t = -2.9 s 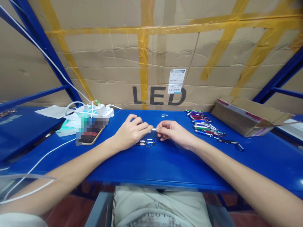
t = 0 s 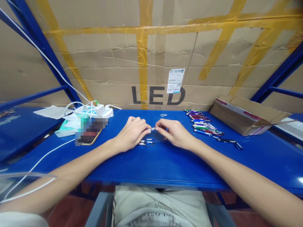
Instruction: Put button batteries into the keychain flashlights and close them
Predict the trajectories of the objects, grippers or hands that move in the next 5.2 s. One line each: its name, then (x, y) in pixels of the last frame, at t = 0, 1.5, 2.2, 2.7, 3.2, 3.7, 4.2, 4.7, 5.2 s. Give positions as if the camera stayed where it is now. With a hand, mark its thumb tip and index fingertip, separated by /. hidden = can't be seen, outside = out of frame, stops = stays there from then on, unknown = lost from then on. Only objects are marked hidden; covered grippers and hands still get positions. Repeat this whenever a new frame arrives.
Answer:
silver carabiner clip: (164, 115) (165, 119) (166, 123) (164, 120) (154, 127) (156, 122) stops
right hand: (157, 128)/(158, 132) (168, 120)/(165, 117) (168, 123)/(169, 124) (165, 121)/(165, 121) (155, 129)/(155, 131) (155, 124)/(157, 126) (155, 126)/(157, 130) (155, 130)/(158, 134) (157, 126)/(158, 131)

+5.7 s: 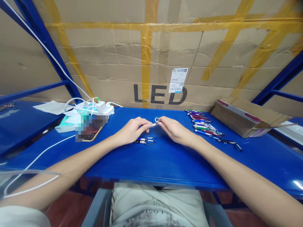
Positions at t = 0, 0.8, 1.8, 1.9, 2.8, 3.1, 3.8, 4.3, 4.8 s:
silver keychain flashlight: (152, 125) (152, 125) (150, 128) (150, 128) (150, 123) (149, 122) (146, 129) (145, 129) (143, 131)
silver carabiner clip: (158, 120) (157, 120) (156, 124) (156, 124) (158, 122) (158, 123) (156, 130) (155, 131) (152, 132)
left hand: (152, 124)/(153, 130) (153, 123)/(149, 133) (152, 126)/(153, 132) (152, 126)/(153, 133) (151, 121)/(151, 127) (149, 122)/(151, 121) (145, 130)/(145, 129) (145, 130)/(144, 128) (142, 130)/(141, 129)
right hand: (158, 123)/(158, 127) (157, 124)/(161, 128) (158, 127)/(161, 132) (158, 127)/(161, 132) (158, 127)/(161, 131) (161, 126)/(162, 130) (158, 130)/(153, 130) (157, 132)/(154, 130) (157, 132)/(153, 132)

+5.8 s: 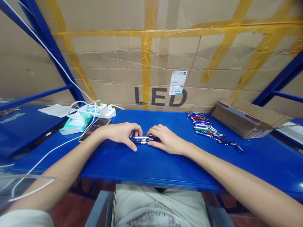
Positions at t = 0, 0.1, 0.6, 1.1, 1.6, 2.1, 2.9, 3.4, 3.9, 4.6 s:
silver keychain flashlight: (141, 137) (141, 137) (158, 125) (166, 119) stops
silver carabiner clip: (151, 137) (150, 137) hidden hidden hidden hidden hidden hidden hidden (174, 120)
blue keychain flashlight: (142, 140) (142, 140) (158, 127) (166, 120) stops
black keychain flashlight: (141, 143) (141, 142) (158, 129) (165, 122) (166, 124) (167, 123) (167, 123) (166, 125) (165, 125) (163, 125)
left hand: (138, 149)/(141, 137) (139, 147)/(140, 137) (153, 132)/(153, 124) (144, 124)/(145, 120) (131, 106)/(140, 109) (130, 104)/(141, 110) (128, 102)/(141, 109) (127, 101)/(141, 109) (127, 102)/(142, 110) (130, 103)/(142, 110)
right hand: (148, 143)/(146, 139) (148, 143)/(147, 138) (161, 129)/(161, 126) (168, 123)/(168, 123) (168, 124)/(168, 125) (168, 125)/(167, 125) (168, 124)/(169, 126) (166, 127)/(167, 129) (165, 127)/(166, 129) (164, 128)/(161, 128)

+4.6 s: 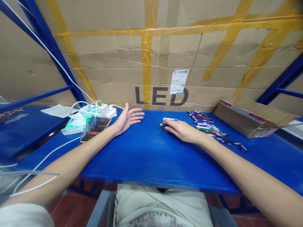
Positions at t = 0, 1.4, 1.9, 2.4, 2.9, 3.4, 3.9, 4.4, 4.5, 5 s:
black keychain flashlight: (164, 125) (156, 129) stops
left hand: (131, 102)/(142, 110) (152, 127)/(150, 132) (152, 128)/(153, 128) (152, 127)/(153, 127) (152, 129)/(153, 127) (152, 127)/(152, 127) (152, 127)/(152, 127) (152, 128)/(154, 126) stops
right hand: (165, 128)/(162, 128) (163, 130)/(160, 134) (162, 130)/(162, 135) (161, 128)/(162, 132) (160, 130)/(161, 134) (160, 125)/(159, 127) (159, 128)/(159, 127) stops

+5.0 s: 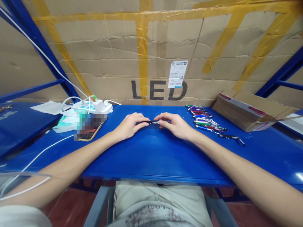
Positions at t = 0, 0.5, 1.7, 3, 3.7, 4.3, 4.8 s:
left hand: (149, 124)/(152, 122) (149, 122)/(151, 122) (150, 123)/(149, 129) (150, 123)/(149, 128) (150, 122)/(150, 127) (150, 125)/(147, 132) (149, 127)/(153, 125)
right hand: (158, 122)/(154, 121) (159, 121)/(158, 120) (159, 124)/(161, 124) (157, 123)/(161, 122) (159, 121)/(159, 125) (161, 125)/(158, 128) (157, 126)/(161, 129)

